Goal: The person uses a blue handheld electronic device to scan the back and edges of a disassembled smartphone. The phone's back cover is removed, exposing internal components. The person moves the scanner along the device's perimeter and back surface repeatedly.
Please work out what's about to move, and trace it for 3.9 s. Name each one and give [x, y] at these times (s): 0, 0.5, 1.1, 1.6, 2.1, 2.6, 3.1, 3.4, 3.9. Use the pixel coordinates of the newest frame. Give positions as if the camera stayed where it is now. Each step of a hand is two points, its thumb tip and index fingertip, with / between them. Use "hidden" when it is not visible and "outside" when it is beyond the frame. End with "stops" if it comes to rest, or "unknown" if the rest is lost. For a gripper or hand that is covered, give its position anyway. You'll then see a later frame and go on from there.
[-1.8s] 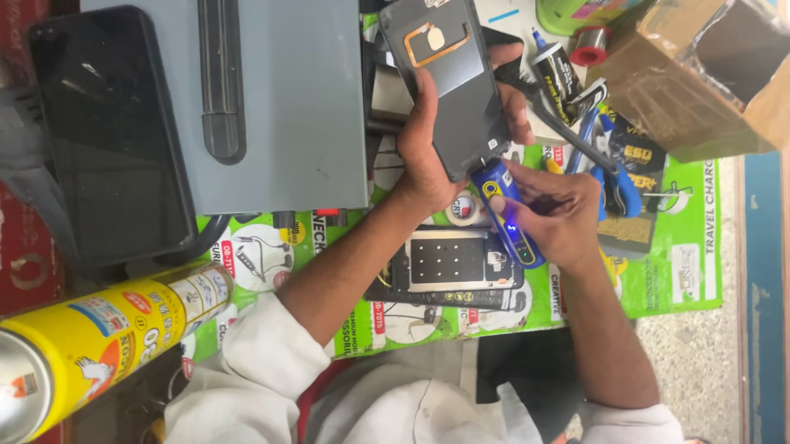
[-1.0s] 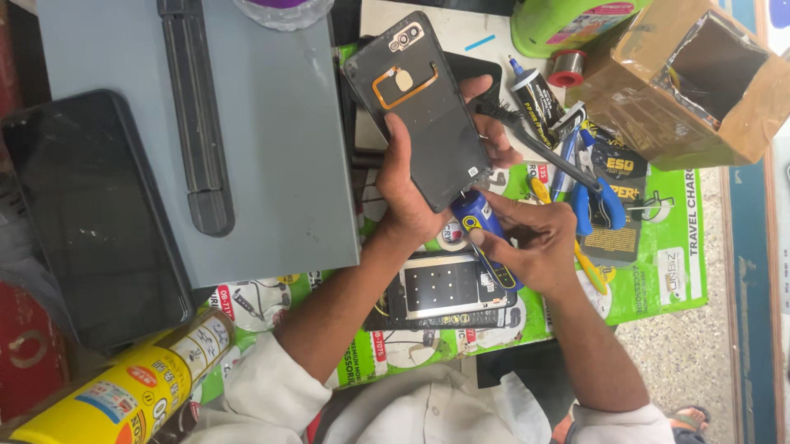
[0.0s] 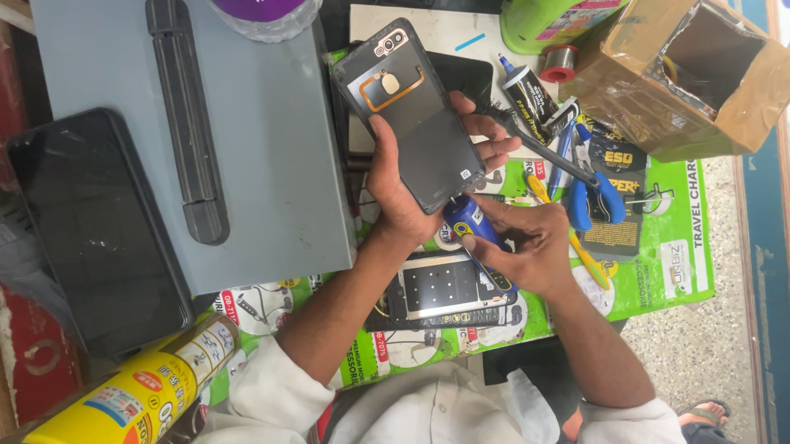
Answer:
left hand: [363, 121]/[466, 114] [361, 121]/[461, 118] [366, 118]/[462, 123] [365, 117]/[461, 127] stops

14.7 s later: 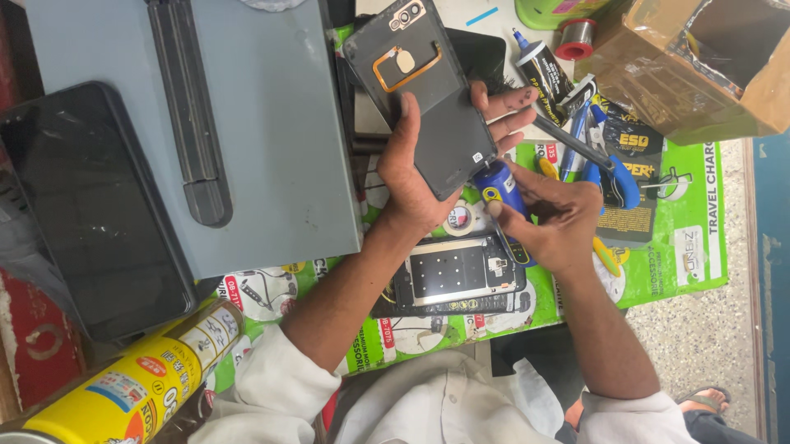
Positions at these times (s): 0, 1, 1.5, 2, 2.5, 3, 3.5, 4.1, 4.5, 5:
left hand: [398, 95]/[479, 117] [403, 97]/[482, 118] [411, 98]/[485, 120] [411, 98]/[487, 119] [420, 101]/[486, 121] stops

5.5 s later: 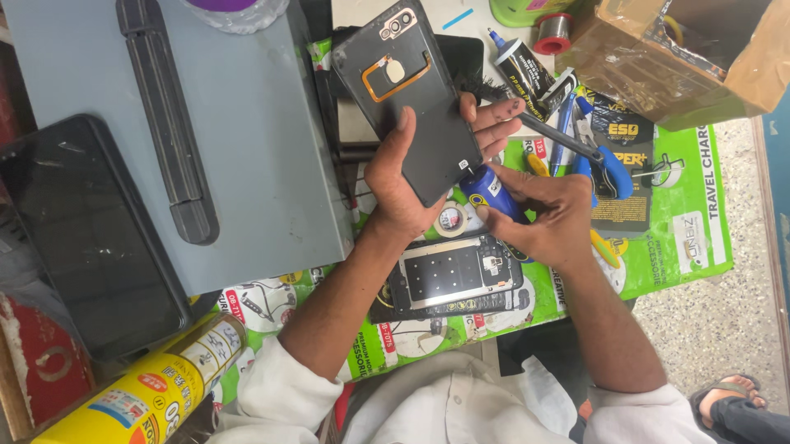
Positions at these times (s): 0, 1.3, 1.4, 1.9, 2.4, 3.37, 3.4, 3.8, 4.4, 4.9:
dark gray phone back cover: [409, 100] [407, 98] [409, 96] [408, 97] [407, 96] [456, 117] [466, 118] [450, 110] [444, 112] [431, 119]
blue handheld electronic tool: [497, 213] [497, 211] [501, 207] [501, 206] [503, 207] [545, 183] [542, 186] [531, 189] [522, 193] [539, 188]
left hand: [403, 111]/[470, 130] [398, 105]/[473, 128] [398, 103]/[474, 129] [397, 103]/[472, 127] [395, 101]/[471, 128] [439, 113]/[510, 131] [443, 113]/[514, 130] [436, 107]/[509, 91] [445, 123]/[494, 86] [445, 145]/[485, 77]
right hand: [487, 213]/[493, 166] [489, 206]/[497, 158] [489, 202]/[498, 155] [492, 200]/[499, 157] [493, 201]/[501, 156] [511, 182]/[541, 132] [505, 184]/[536, 133] [488, 190]/[523, 136] [475, 195]/[514, 153] [507, 176]/[539, 144]

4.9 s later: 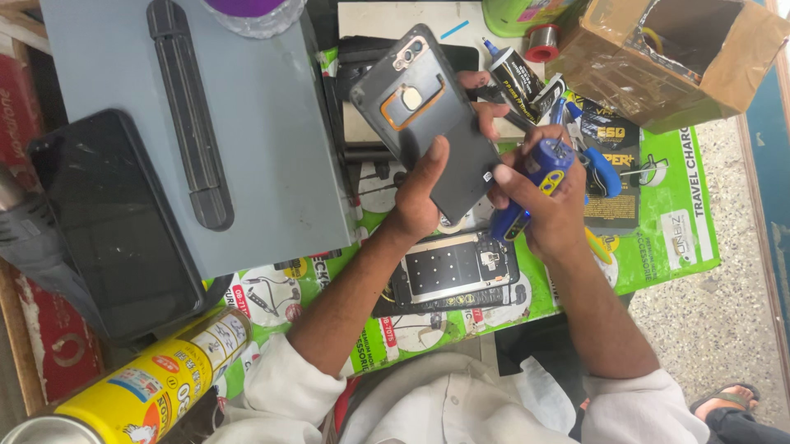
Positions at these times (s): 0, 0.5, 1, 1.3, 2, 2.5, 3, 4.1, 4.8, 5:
dark gray phone back cover: [427, 123] [410, 124] [413, 189] [432, 222] [426, 220] [452, 144] [532, 82] [541, 83] [549, 81] [550, 82]
blue handheld electronic tool: [530, 187] [521, 191] [507, 203] [516, 206] [516, 202] [543, 193] [541, 184] [495, 214] stops
left hand: [439, 144]/[475, 87] [423, 148]/[452, 83] [458, 200]/[464, 139] [480, 231]/[473, 162] [475, 231]/[467, 158] [447, 149]/[504, 122] [506, 148]/[520, 163] [474, 131]/[476, 96] [476, 139]/[482, 107] [478, 138]/[483, 106]
right hand: [499, 176]/[528, 149] [469, 215]/[514, 163] [470, 213]/[499, 165] [477, 221]/[506, 166] [474, 216]/[503, 163] [506, 190]/[532, 157] [524, 161]/[553, 144] [492, 201]/[469, 189] stops

